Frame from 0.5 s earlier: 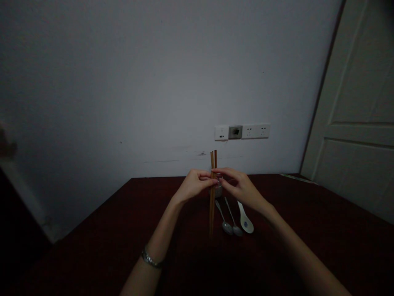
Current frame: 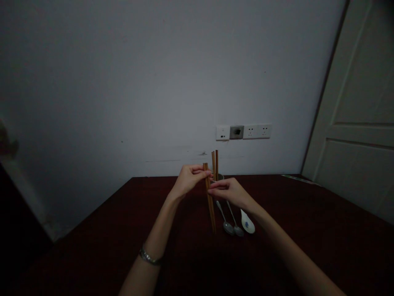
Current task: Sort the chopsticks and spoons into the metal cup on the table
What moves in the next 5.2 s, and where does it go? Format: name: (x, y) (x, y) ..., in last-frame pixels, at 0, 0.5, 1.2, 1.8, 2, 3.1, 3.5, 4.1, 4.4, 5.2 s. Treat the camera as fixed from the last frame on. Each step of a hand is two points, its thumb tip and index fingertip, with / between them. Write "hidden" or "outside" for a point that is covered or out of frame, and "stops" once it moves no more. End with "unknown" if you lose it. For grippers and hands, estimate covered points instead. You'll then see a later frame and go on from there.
pair of wooden chopsticks: (210, 199) (209, 202) (225, 152) (221, 163) (220, 166) stops
left hand: (211, 172)/(212, 173) (212, 174)/(214, 176) (188, 182)/(189, 185) (186, 188)/(188, 191) (186, 189)/(188, 191) (185, 189)/(188, 191) (186, 189)/(188, 191) (187, 190)/(188, 191) (188, 190)/(188, 192) (205, 199)/(206, 199)
right hand: (209, 192)/(208, 191) (206, 195)/(208, 195) (225, 144)/(226, 145) (221, 158)/(221, 159) (220, 162)/(220, 163) (219, 167)/(219, 168) (218, 169)/(219, 168) (245, 185)/(244, 186) (253, 199)/(251, 195) (253, 198)/(251, 195)

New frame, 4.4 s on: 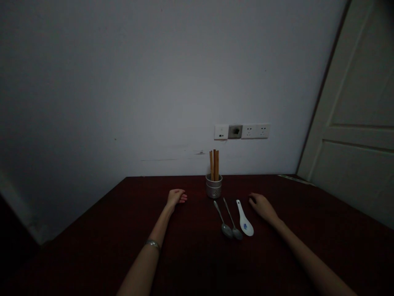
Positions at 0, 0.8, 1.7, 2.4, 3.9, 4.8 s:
metal spoon with wide handle: (223, 221) (223, 221) (223, 221) (223, 219) (212, 180) (220, 187)
left hand: (185, 191)/(185, 192) (203, 201)/(204, 201) (220, 218)/(226, 218) (219, 217)/(221, 218) (215, 180)/(212, 182) (223, 187)/(222, 189)
right hand: (251, 199)/(249, 196) (250, 199)/(248, 195) (251, 198)/(249, 195) (251, 198)/(249, 196) (250, 191)/(246, 189) (223, 184)/(220, 185)

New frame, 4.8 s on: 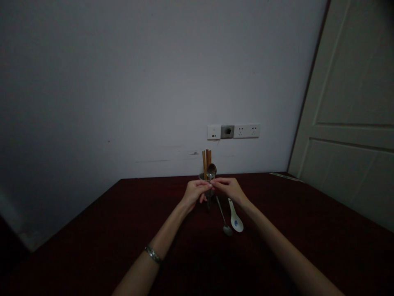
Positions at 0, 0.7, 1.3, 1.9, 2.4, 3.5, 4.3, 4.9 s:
metal spoon with wide handle: (210, 185) (216, 175) (213, 166) (210, 174) stops
left hand: (212, 185)/(212, 187) (207, 189)/(208, 194) (193, 190)/(195, 195) (193, 191)/(195, 196) stops
right hand: (212, 182)/(210, 183) (217, 172)/(216, 172) (213, 161)/(213, 162) (212, 170)/(211, 171) (211, 173)/(212, 174) (210, 175)/(211, 176) (211, 177)/(212, 177) (225, 178)/(225, 178)

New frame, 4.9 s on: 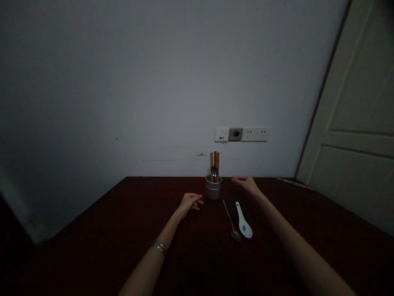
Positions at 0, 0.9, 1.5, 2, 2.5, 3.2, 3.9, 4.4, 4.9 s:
metal spoon with thin handle: (231, 223) (231, 223) (231, 221) (230, 219) (230, 217) (219, 183) (217, 189) (217, 190) (219, 192)
left hand: (202, 195)/(202, 199) (217, 207)/(217, 207) (228, 219)/(235, 220) unknown
right hand: (233, 181)/(233, 181) (243, 197)/(241, 197) (242, 198)/(240, 198) (242, 198)/(240, 198) (242, 198)/(240, 198) (241, 197)/(240, 198) (223, 179)/(221, 179) (220, 181)/(218, 182) (220, 184)/(218, 185)

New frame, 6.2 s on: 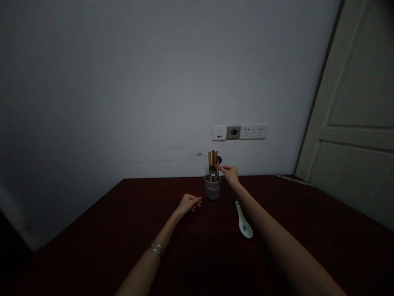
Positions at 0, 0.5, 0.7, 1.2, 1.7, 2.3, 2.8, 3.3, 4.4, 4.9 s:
white ceramic soup spoon: (243, 223) (243, 223) (243, 223) (243, 223) (243, 223) (243, 223) (243, 223) (243, 223) (241, 218) (223, 189)
left hand: (202, 197)/(201, 204) (202, 198)/(201, 204) (202, 198)/(201, 204) (201, 198)/(201, 204) (201, 198)/(201, 204) (201, 199)/(201, 205) (201, 199)/(201, 205) (201, 199)/(201, 205) (201, 199)/(201, 205) (211, 198)/(211, 200)
right hand: (219, 166)/(219, 168) (218, 172)/(218, 173) (218, 173)/(218, 174) (219, 172)/(219, 174) (219, 173)/(219, 174) (219, 173)/(219, 174) (229, 187)/(229, 187) (234, 200)/(233, 197) (236, 200)/(234, 198) (233, 180)/(232, 178)

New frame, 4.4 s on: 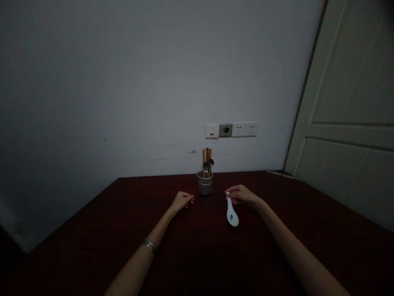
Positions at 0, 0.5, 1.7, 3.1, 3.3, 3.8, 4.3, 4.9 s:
white ceramic soup spoon: (231, 211) (213, 185) (199, 182) (209, 197) (210, 197) (209, 191) (204, 160) (201, 170)
left hand: (194, 195)/(194, 201) (203, 194)/(203, 196) (198, 181)/(200, 189) (209, 193)/(210, 200) (209, 194)/(210, 202) (204, 189)/(207, 196) (190, 187)/(195, 195) (191, 188)/(196, 196)
right hand: (226, 195)/(225, 193) (223, 176)/(223, 174) (202, 194)/(205, 188) (214, 183)/(213, 184) (214, 184)/(213, 184) (212, 178)/(211, 179) (207, 149)/(208, 150) (202, 162)/(203, 163)

